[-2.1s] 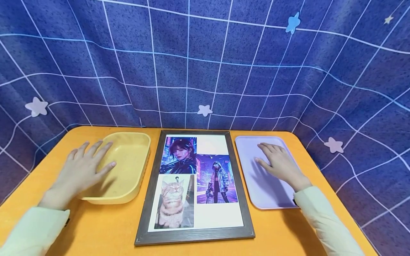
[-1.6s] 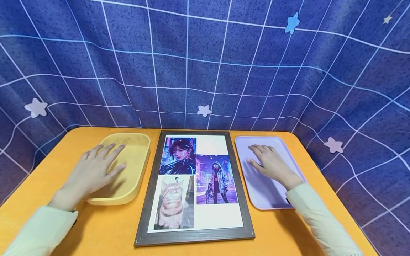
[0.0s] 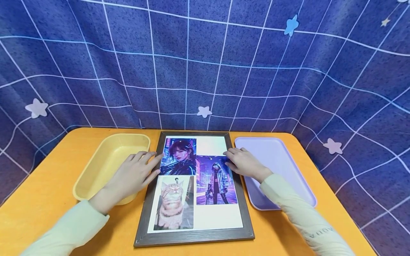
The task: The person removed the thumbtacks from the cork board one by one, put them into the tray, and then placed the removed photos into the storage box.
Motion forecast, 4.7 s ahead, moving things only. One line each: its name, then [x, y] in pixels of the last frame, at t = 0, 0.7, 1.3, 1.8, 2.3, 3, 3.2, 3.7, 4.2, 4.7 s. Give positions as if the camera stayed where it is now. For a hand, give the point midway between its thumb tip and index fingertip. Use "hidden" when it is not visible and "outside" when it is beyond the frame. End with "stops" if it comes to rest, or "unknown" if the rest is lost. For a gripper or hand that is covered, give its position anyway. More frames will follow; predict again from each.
left hand: [157, 163] [180, 178] [193, 182] [197, 183] stops
right hand: [221, 159] [213, 161] [207, 161] [205, 160] stops

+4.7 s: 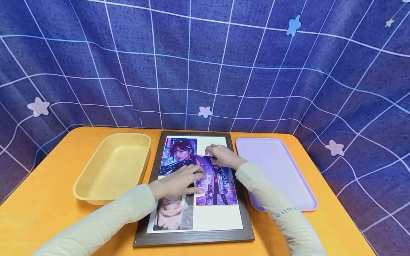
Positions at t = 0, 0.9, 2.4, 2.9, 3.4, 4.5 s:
small thumbtack: [211, 156] [210, 156] [213, 153] [222, 150] [236, 148] [247, 151]
right hand: [205, 157] [205, 158] [208, 153] [218, 151] [231, 148] [243, 153]

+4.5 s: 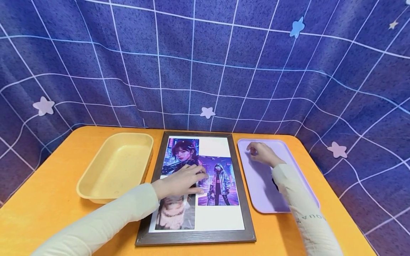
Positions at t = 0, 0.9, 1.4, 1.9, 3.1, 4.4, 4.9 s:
right hand: [245, 154] [246, 154] [242, 150] [235, 152] [221, 158] stops

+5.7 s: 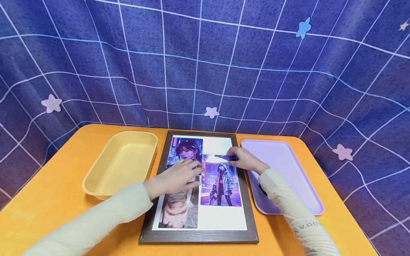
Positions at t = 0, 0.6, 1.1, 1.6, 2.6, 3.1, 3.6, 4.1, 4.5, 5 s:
photo of hooded figure in neon city: [220, 179] [221, 179] [221, 178] [221, 178] [220, 178] [220, 177] [221, 176] [222, 170] [221, 167] [212, 162]
left hand: [199, 177] [175, 157] [141, 144] [114, 142] [97, 154] stops
right hand: [223, 160] [223, 159] [223, 158] [223, 158] [224, 157] [225, 156] [226, 153] [228, 147] [226, 143] [217, 138]

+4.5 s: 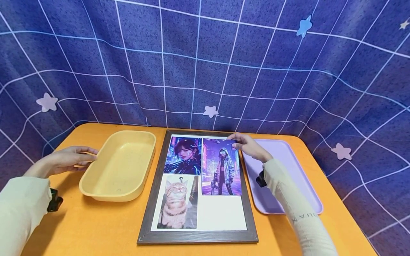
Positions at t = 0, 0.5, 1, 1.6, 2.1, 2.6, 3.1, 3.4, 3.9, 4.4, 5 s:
photo of hooded figure in neon city: [220, 166] [212, 162] [192, 163] [168, 162] [146, 156] [134, 154] [130, 155] [131, 159] [129, 164] [129, 168] [129, 168]
right hand: [226, 143] [216, 138] [197, 137] [175, 135] [156, 130] [144, 129] [140, 130] [140, 135] [136, 138] [138, 137] [140, 136]

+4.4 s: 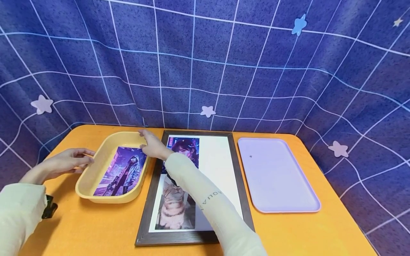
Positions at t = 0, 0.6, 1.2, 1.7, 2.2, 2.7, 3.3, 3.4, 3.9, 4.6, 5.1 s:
left hand: [90, 159] [90, 158] [97, 149] [119, 145] [138, 146] [155, 153] [165, 161] [166, 162] [168, 164] stops
right hand: [135, 138] [137, 136] [157, 134] [171, 135] [178, 138] [182, 141] [180, 140] stops

